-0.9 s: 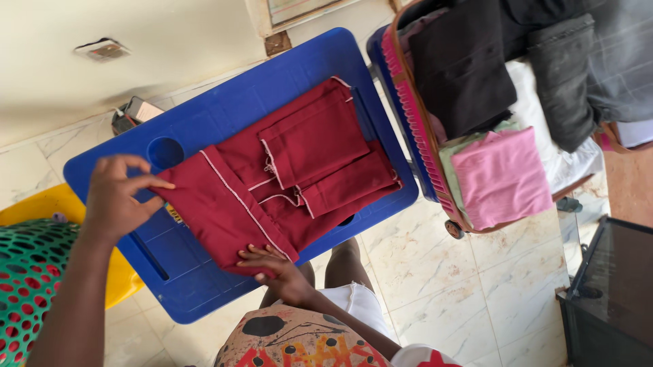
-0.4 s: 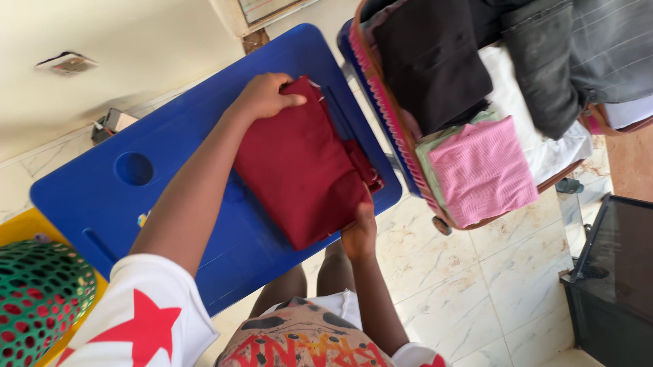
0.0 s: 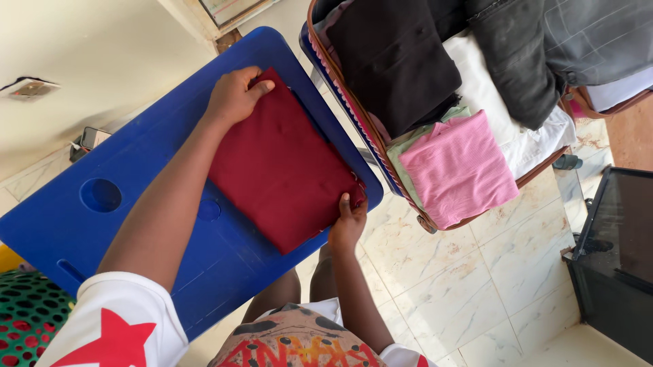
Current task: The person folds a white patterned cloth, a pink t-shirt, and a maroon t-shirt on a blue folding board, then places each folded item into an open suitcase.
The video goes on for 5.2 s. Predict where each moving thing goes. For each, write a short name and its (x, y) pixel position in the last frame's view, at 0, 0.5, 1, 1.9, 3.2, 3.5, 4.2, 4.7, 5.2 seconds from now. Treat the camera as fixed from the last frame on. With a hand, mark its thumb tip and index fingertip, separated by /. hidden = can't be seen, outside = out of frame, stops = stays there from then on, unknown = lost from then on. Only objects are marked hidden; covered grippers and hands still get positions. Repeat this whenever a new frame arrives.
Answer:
maroon shirt with white piping: (283, 163) (278, 160) (277, 164) (257, 164) (250, 208) (242, 217) (237, 229) (240, 224) (242, 225)
left hand: (274, 81)/(262, 79) (277, 77)/(262, 76) (279, 100)/(262, 71) (267, 248)/(269, 235) (204, 223)/(192, 215) (209, 229)/(195, 222) (195, 225)/(195, 225) (189, 206)/(185, 216) (191, 211)/(175, 206)
right hand: (346, 193)/(355, 183) (311, 221)/(328, 210) (295, 215)/(308, 178) (294, 239)/(279, 211) (285, 183)/(291, 166) (263, 201)/(271, 166) (223, 217)/(219, 205) (225, 199)/(234, 191) (233, 167)/(237, 157)

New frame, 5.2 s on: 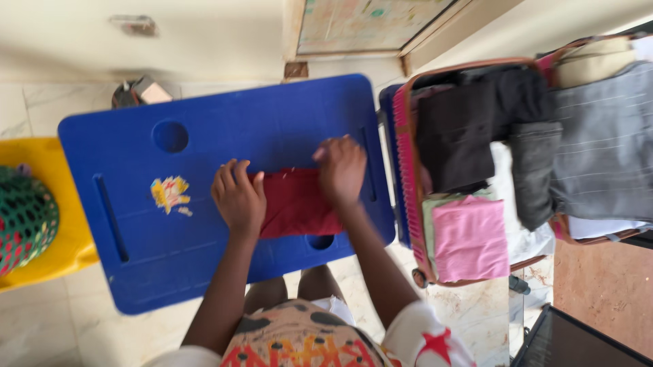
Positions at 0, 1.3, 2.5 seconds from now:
maroon shirt with white piping: (296, 202) (374, 250) (539, 190)
left hand: (262, 174)/(250, 165) (338, 219)/(335, 207) (548, 132)/(522, 128)
right hand: (315, 152)/(321, 146) (430, 252)/(425, 235) (567, 219)/(565, 208)

